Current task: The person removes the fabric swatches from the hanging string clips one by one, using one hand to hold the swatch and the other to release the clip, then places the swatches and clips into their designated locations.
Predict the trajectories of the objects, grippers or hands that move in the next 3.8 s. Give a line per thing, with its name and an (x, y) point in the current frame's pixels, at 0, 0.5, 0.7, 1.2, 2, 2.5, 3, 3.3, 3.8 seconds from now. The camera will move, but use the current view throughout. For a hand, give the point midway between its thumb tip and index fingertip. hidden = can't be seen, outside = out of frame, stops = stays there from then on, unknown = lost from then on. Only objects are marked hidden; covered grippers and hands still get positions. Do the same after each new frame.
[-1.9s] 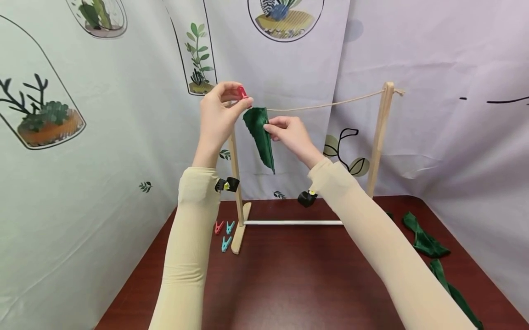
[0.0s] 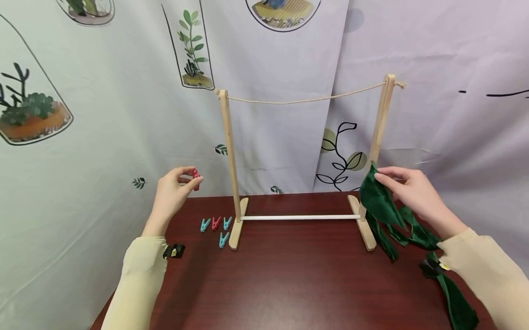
red plastic clip: (196, 178) (196, 192) (199, 201) (204, 223) (204, 237) (208, 238) hidden hidden hidden
dark green fabric swatch: (379, 200) (405, 231) (413, 246) (418, 281) (410, 294) (410, 294) (410, 294) (410, 294) hidden
left hand: (193, 173) (194, 191) (195, 200) (200, 221) (201, 237) (205, 237) (209, 241) (209, 241) unknown
right hand: (376, 174) (406, 206) (411, 222) (419, 258) (401, 275) stops

